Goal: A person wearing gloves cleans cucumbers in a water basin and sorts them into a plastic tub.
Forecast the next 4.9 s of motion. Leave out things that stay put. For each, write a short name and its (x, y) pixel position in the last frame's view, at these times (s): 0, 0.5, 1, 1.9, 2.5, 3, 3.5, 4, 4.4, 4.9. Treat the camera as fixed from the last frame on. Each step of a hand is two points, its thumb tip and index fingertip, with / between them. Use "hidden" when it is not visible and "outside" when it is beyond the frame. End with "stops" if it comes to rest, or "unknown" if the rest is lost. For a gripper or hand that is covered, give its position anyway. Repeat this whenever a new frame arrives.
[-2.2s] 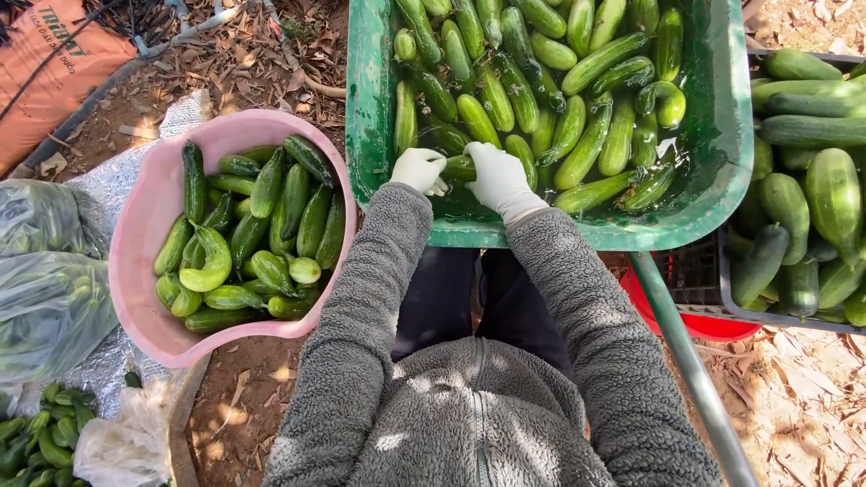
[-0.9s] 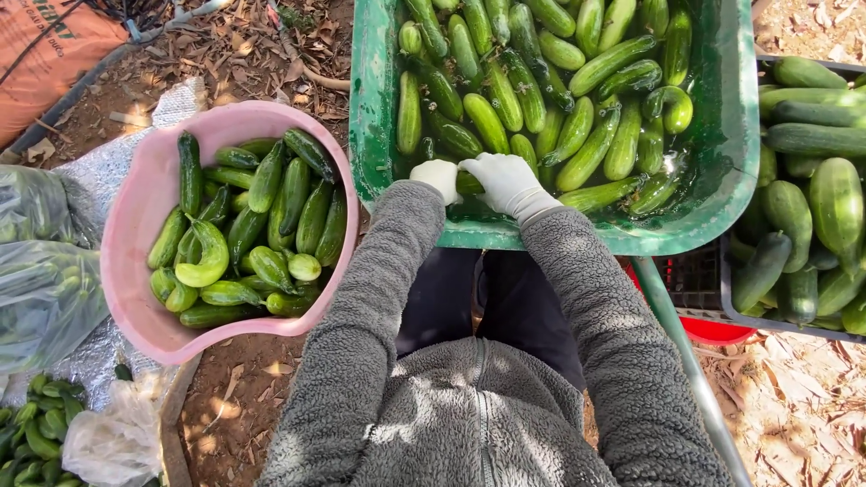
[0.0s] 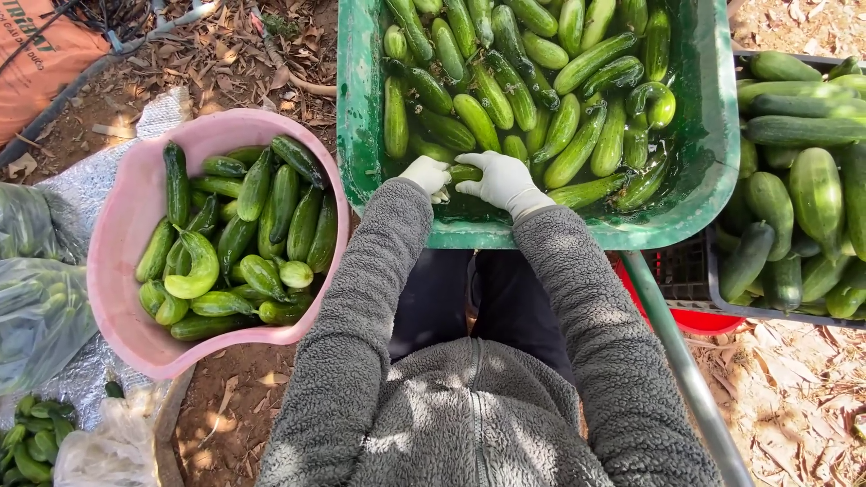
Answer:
plump green cucumber: (464, 173) (463, 172) (462, 187) (252, 192) (209, 294) (214, 290) stops
curved dark green cucumber: (430, 149) (430, 149) (430, 149) (430, 149) (430, 149) (430, 149) (454, 173) (463, 176) (462, 155) (462, 169)
left hand: (452, 179)/(454, 175) (454, 165)/(454, 170) (448, 196)/(450, 185) (233, 203)/(233, 171) (196, 296)/(196, 277) (228, 226)/(204, 207) (437, 170)/(443, 162) (466, 197)/(453, 179) (459, 166)/(453, 147) (438, 176)/(436, 164)
right hand: (459, 188)/(457, 157) (461, 188)/(463, 158) (456, 203)/(469, 177) (465, 155)/(466, 149) (463, 157)/(463, 152) (464, 161)/(466, 154) (467, 157)/(471, 148) (467, 193)/(459, 148) (462, 174)/(478, 156) (456, 183)/(476, 171)

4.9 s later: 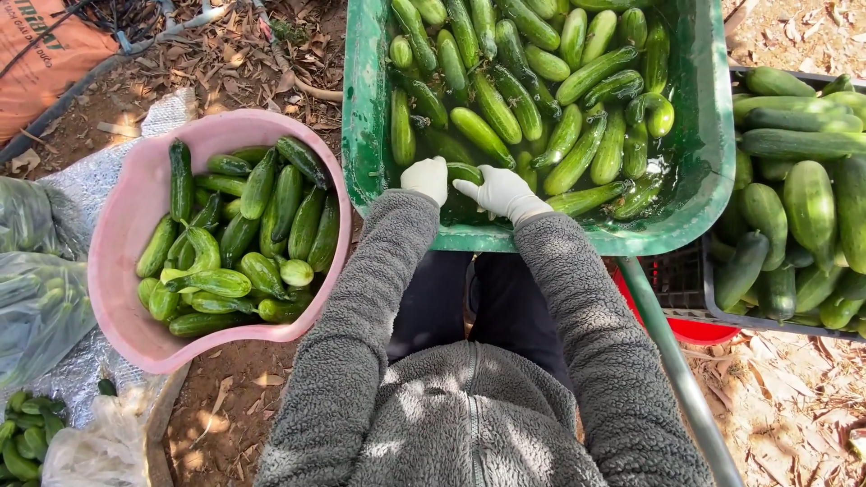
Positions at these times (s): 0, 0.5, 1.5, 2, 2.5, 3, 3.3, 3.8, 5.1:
curved dark green cucumber: (461, 173) (466, 178) (469, 180) (463, 192) (460, 168) (195, 134) (126, 239) (130, 270) (135, 275)
left hand: (438, 180)/(436, 169) (450, 189)/(444, 157) (460, 181)/(461, 176) (455, 203)/(453, 188) (457, 183)/(456, 168) (206, 153)/(183, 141) (129, 257)/(117, 258) (130, 282)/(121, 294) (466, 151)/(412, 154)
right hand: (456, 187)/(475, 175) (458, 186)/(470, 163) (458, 190)/(477, 173) (459, 199)/(463, 180) (457, 179)/(464, 152) (469, 158)/(470, 137) (465, 157)/(469, 138) (471, 156)/(474, 138) (506, 128)/(507, 124)

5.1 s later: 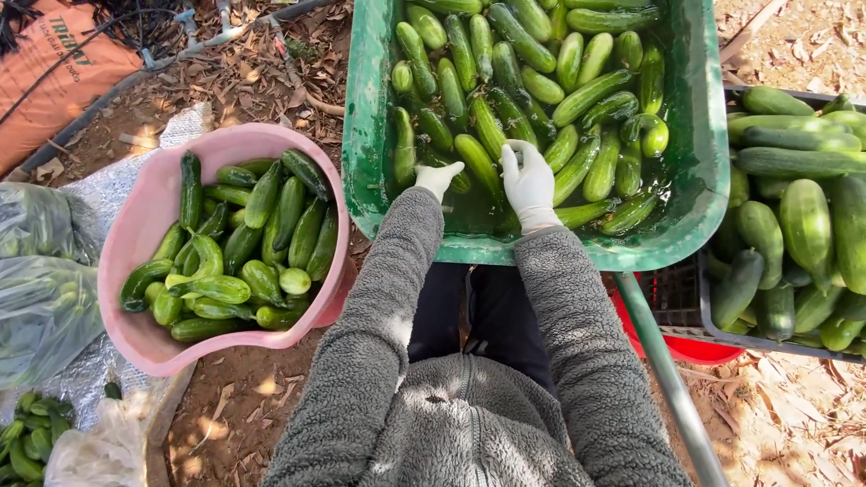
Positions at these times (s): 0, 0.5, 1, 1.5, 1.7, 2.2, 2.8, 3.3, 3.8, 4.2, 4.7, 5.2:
slim dark green cucumber: (445, 170) (473, 182) (480, 201) (479, 202) (475, 194) (474, 188) (471, 193) (467, 194) (478, 187) stops
left hand: (467, 168)/(416, 170) (471, 218)/(469, 173) (482, 223)/(473, 194) (481, 230)/(482, 194) (477, 217)/(475, 183) (486, 212)/(477, 184) (480, 173)/(473, 184) (475, 171)/(462, 202) (475, 195)/(466, 180) (486, 206)/(474, 182) (484, 201)/(476, 186) (486, 203)/(473, 197)
right hand: (505, 146)/(506, 142) (465, 187)/(493, 134) (491, 162)/(503, 182) (493, 178)/(498, 189) (486, 175)/(493, 175) (486, 172)/(496, 159) (483, 167)/(496, 165) (478, 183)/(495, 180) (482, 191)/(499, 182) (486, 180)/(495, 189) (489, 169)/(498, 179) (488, 170)/(491, 175)

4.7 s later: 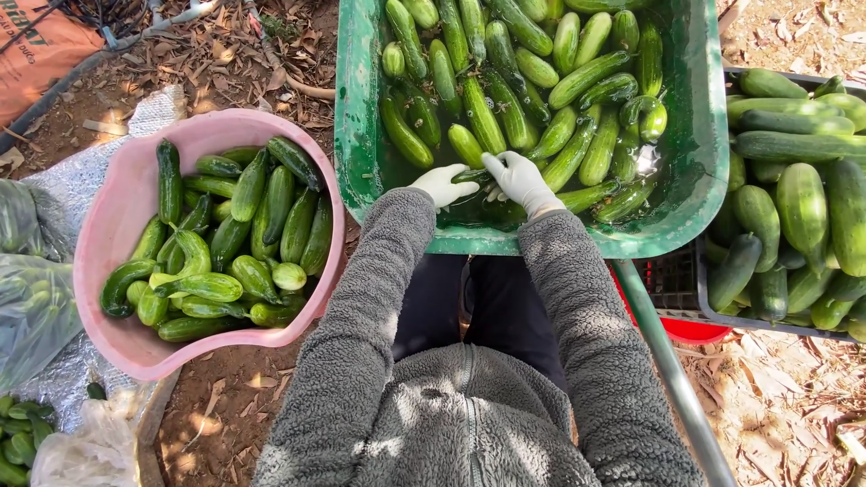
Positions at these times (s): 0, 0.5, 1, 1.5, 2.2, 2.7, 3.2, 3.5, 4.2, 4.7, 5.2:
slim dark green cucumber: (474, 176) (471, 177) (471, 175) (298, 128) (159, 222) (155, 228) (139, 238) stops
left hand: (477, 187)/(469, 171) (480, 189)/(465, 182) (465, 199)/(457, 163) (321, 155)/(273, 106) (156, 251)/(141, 224) (154, 248)/(135, 236) (211, 132)/(168, 109) (411, 121)/(396, 90) (457, 130)/(419, 99) (485, 123)/(458, 135) (469, 74)/(462, 68)
right hand: (483, 153)/(491, 163) (482, 155)/(484, 159) (466, 160)/(471, 164) (489, 143)/(482, 152) (483, 151)/(489, 157) (485, 149)/(488, 152) (480, 147)/(483, 148) (478, 144)/(482, 157) (460, 156)/(453, 149) (479, 144)/(481, 133) (484, 146)/(489, 134)

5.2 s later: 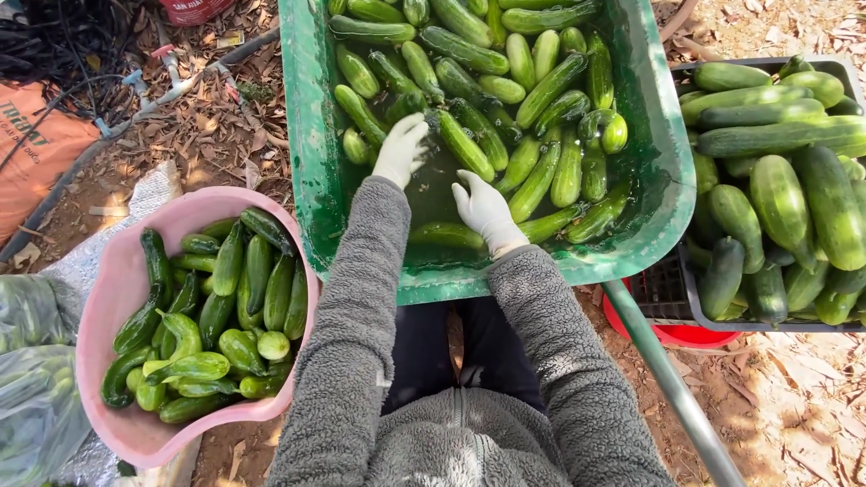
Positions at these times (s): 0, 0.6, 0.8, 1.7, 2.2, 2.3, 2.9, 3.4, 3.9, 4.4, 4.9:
tapered light green cucumber: hidden (410, 218) (434, 224) (442, 212) (432, 210) (429, 209) (441, 215) (427, 213) (437, 220) (427, 219) (424, 210)
left hand: (425, 121)/(419, 114) (413, 261)/(395, 232) (434, 255)/(429, 218) (443, 237)/(443, 192) (433, 204)/(429, 195) (424, 197)/(425, 197) (448, 229)/(433, 207) (419, 196)/(425, 225) (432, 203)/(432, 217) (429, 197)/(428, 205) (420, 179)/(414, 192)
right hand: (454, 185)/(458, 171) (429, 221)/(438, 192) (426, 216)/(451, 168) (437, 194)/(461, 177) (435, 197)/(460, 178) (432, 207)/(461, 175) (469, 176)/(468, 178) (430, 239)/(423, 192) (454, 219)/(446, 183) (438, 232)/(439, 190) (424, 209)/(445, 201)

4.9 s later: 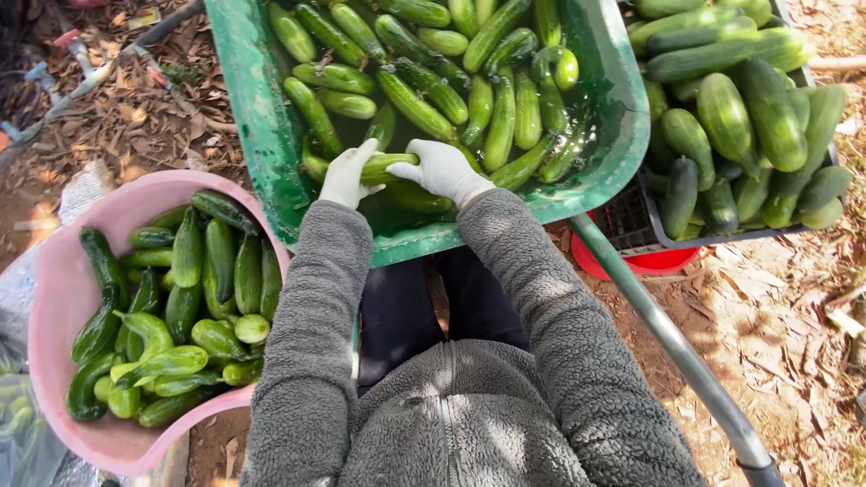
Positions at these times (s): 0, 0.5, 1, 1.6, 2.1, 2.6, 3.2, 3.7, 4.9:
tapered light green cucumber: (387, 166) (397, 168) (400, 176) (401, 181) (312, 156) (112, 272) (130, 275) stops
straight green cucumber: (417, 198) (417, 198) (417, 198) (417, 198) (417, 198) (417, 198) (417, 192) (411, 178) (409, 190)
left hand: (378, 138)/(374, 153) (407, 170)/(398, 152) (385, 154)/(386, 163) (410, 191)/(388, 171) (330, 172)/(295, 156) (122, 269)/(139, 279) (141, 272)/(147, 283) (233, 207)/(201, 186) (387, 194)/(391, 177)
right hand: (388, 167)/(407, 159) (404, 142)/(423, 157) (417, 198)/(412, 168) (406, 159)/(416, 167) (423, 123)/(425, 138) (400, 162)/(415, 159) (408, 201)/(415, 182) (403, 196)/(410, 164) (410, 165)/(432, 170)

